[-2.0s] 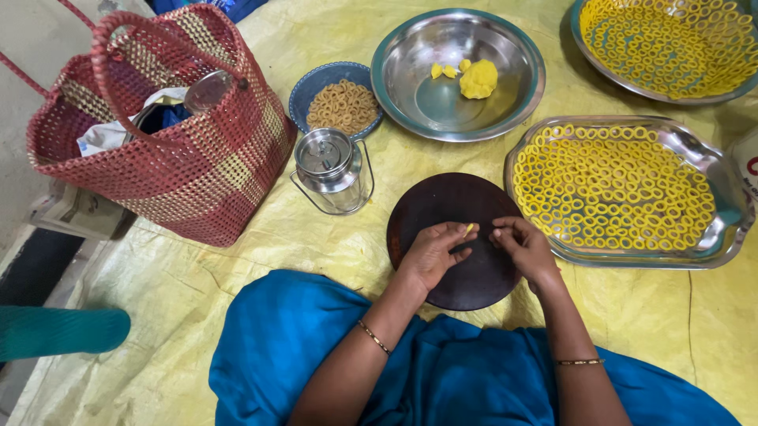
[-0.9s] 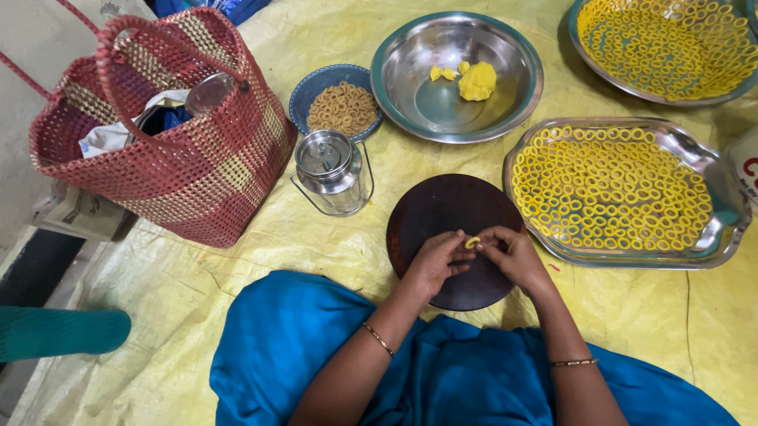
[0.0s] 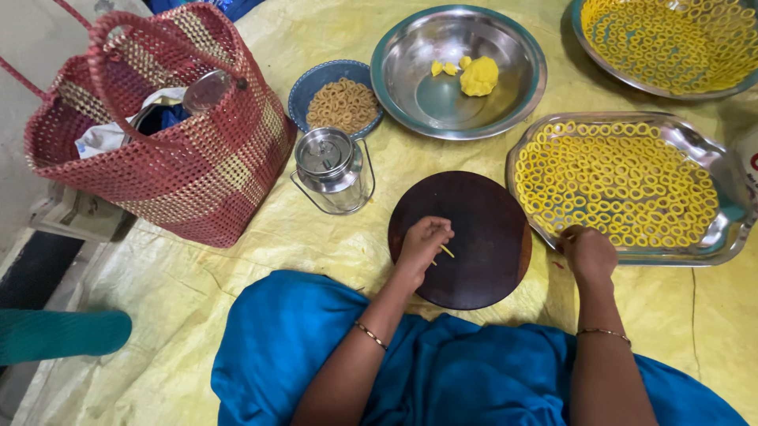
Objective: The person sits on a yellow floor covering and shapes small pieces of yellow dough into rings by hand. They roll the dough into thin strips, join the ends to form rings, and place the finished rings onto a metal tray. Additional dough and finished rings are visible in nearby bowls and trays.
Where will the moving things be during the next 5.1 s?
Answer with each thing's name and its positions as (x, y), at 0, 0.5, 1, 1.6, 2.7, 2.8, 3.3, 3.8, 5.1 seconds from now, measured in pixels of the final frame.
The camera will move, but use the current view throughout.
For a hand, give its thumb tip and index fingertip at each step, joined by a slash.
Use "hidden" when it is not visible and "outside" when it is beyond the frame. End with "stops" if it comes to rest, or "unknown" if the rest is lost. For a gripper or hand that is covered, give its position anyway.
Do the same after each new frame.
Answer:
thin yellow dough loop: (444, 250) (442, 249) (433, 247) (441, 249) (456, 227) (456, 227) (462, 230) (463, 232) (459, 241)
left hand: (448, 230)/(449, 225) (437, 234)/(434, 226) (421, 219)/(413, 230) (443, 230)/(449, 230) (447, 229)/(451, 232) (447, 228)/(451, 231) (460, 234)/(461, 232) (457, 235)/(459, 232) (450, 235)/(453, 240)
right hand: (560, 243)/(565, 237) (564, 237)/(568, 234) (450, 258)/(454, 242) (456, 249)/(454, 240) (476, 240)/(470, 231) (476, 239)/(471, 231) (469, 237)/(469, 219) (467, 237)/(472, 215) (465, 242)/(461, 234)

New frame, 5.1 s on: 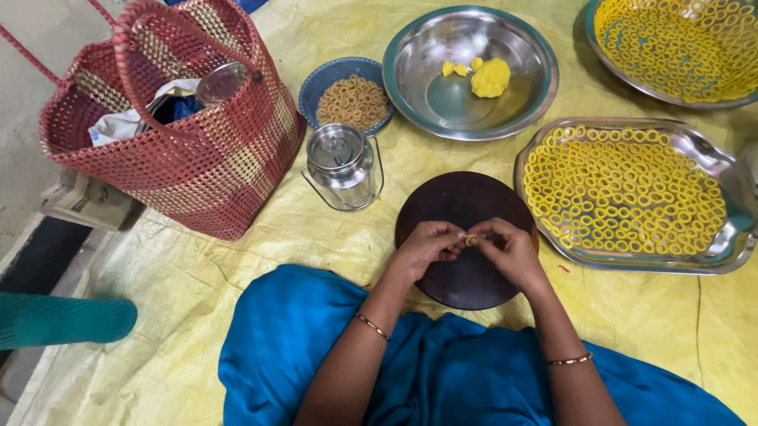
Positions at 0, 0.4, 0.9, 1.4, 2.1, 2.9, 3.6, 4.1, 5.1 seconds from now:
thin yellow dough loop: (470, 240) (480, 235) (475, 241) (458, 227) (460, 234) (490, 256) (491, 264) (521, 261) hidden
left hand: (461, 234)/(463, 239) (456, 244)/(451, 231) (475, 242)/(474, 233) (458, 226)/(458, 230) (456, 229)/(457, 235) (484, 248)/(487, 254) (488, 258)/(490, 264) (515, 256)/(519, 261) (573, 251)/(576, 247)
right hand: (476, 241)/(473, 234) (484, 236)/(488, 216) (491, 225)/(483, 213) (486, 236)/(503, 207) (537, 266)/(540, 242) (568, 250)/(578, 233) (555, 259)/(562, 242) (653, 245)/(663, 234) (721, 241)/(725, 232)

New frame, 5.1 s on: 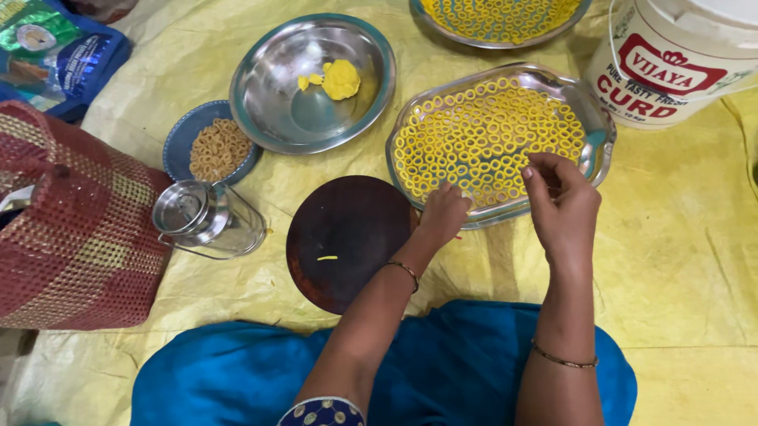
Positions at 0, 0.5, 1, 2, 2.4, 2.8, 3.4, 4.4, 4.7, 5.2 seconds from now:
round steel bowl with dough: (313, 83) (313, 83) (313, 83) (313, 83) (313, 83) (313, 83) (319, 84) (334, 109) stops
short yellow dough scrap: (327, 258) (327, 258) (327, 258) (334, 256) (337, 255) (326, 234) hidden hidden hidden hidden
small yellow dough piece: (303, 83) (303, 83) (303, 83) (303, 83) (303, 83) (303, 83) (303, 83) (317, 101) (314, 119) hidden
left hand: (464, 212)/(466, 207) (462, 218)/(468, 214) (465, 212)/(468, 213) (357, 246)/(356, 238) (332, 257)/(332, 255) (315, 229)/(321, 223) (329, 129)/(320, 138) (307, 102)/(308, 100) (300, 121)/(313, 117) (391, 266)/(379, 231)
right hand: (528, 170)/(533, 159) (522, 170)/(528, 158) (516, 173)/(523, 161) (485, 182)/(492, 170) (397, 234)/(400, 219) (386, 256)/(387, 242) (374, 260)/(373, 241) (362, 265)/(361, 240) (365, 266)/(364, 246) (397, 224)/(401, 206)

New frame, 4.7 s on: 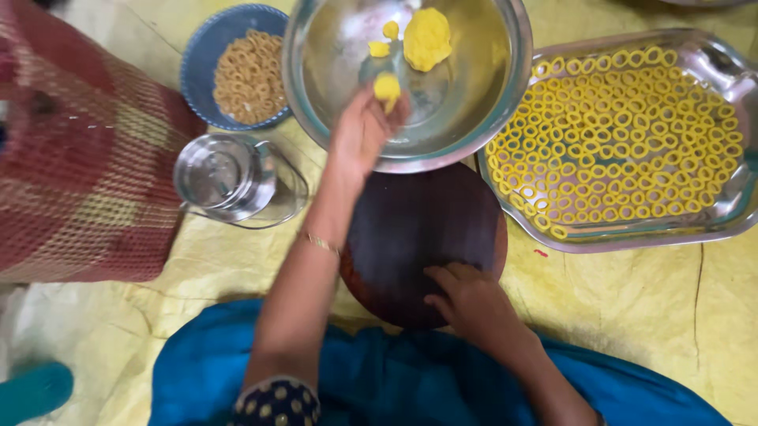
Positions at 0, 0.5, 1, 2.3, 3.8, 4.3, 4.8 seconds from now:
small yellow dough piece: (386, 89) hidden hidden (413, 324) (429, 253) (423, 259) (416, 266)
left hand: (368, 88)/(384, 84) (455, 296)/(449, 252) (496, 248)/(487, 194) (423, 340)/(398, 282) (356, 270)/(351, 268) (352, 259)/(349, 257) (357, 259)/(352, 258)
right hand: (431, 301)/(430, 272) (483, 261)/(491, 237) (502, 252)/(512, 235) (471, 262)/(487, 233) (443, 218)/(484, 191) (408, 240)/(436, 205) (437, 283)/(443, 274)

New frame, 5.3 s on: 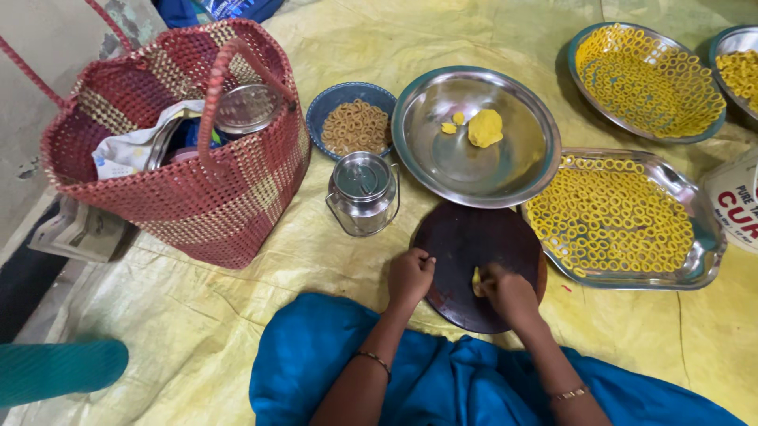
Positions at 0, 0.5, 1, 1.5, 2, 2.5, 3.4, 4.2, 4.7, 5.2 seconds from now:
small yellow dough piece: (477, 282) (484, 270) (490, 258) (468, 267) hidden hidden (501, 270) stops
left hand: (432, 259)/(426, 259) (428, 256)/(423, 256) (417, 249)/(414, 245) (416, 246)/(415, 243) (422, 247)/(419, 243) (429, 251)/(426, 248) (428, 251)/(426, 247) (420, 244)/(420, 242) (414, 242)/(410, 237) (471, 270)/(468, 267)
right hand: (481, 284)/(484, 274) (447, 274)/(474, 250) (501, 232)/(537, 216) (463, 263)/(495, 243) (423, 303)/(448, 267) (495, 237)/(506, 225) (512, 276)/(516, 268) (505, 233)/(538, 223) (537, 239)/(565, 221) outside

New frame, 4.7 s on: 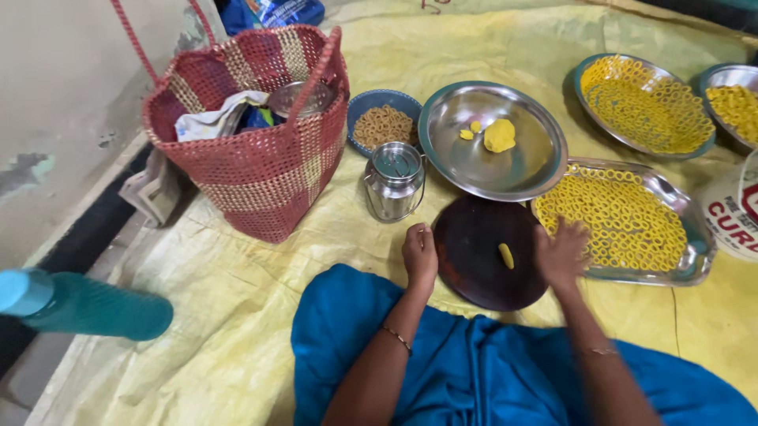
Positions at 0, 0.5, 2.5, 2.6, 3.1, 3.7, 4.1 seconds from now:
small yellow dough piece: (506, 256) (506, 256) (506, 256) (506, 256) (506, 256) (507, 243) (494, 245)
left hand: (429, 228)/(426, 225) (480, 243)/(478, 242) (452, 350)/(446, 335) (458, 351)/(451, 337) (453, 360)/(450, 352) (484, 254)/(481, 248) (490, 244)/(488, 236)
right hand: (537, 231)/(563, 216) outside unknown

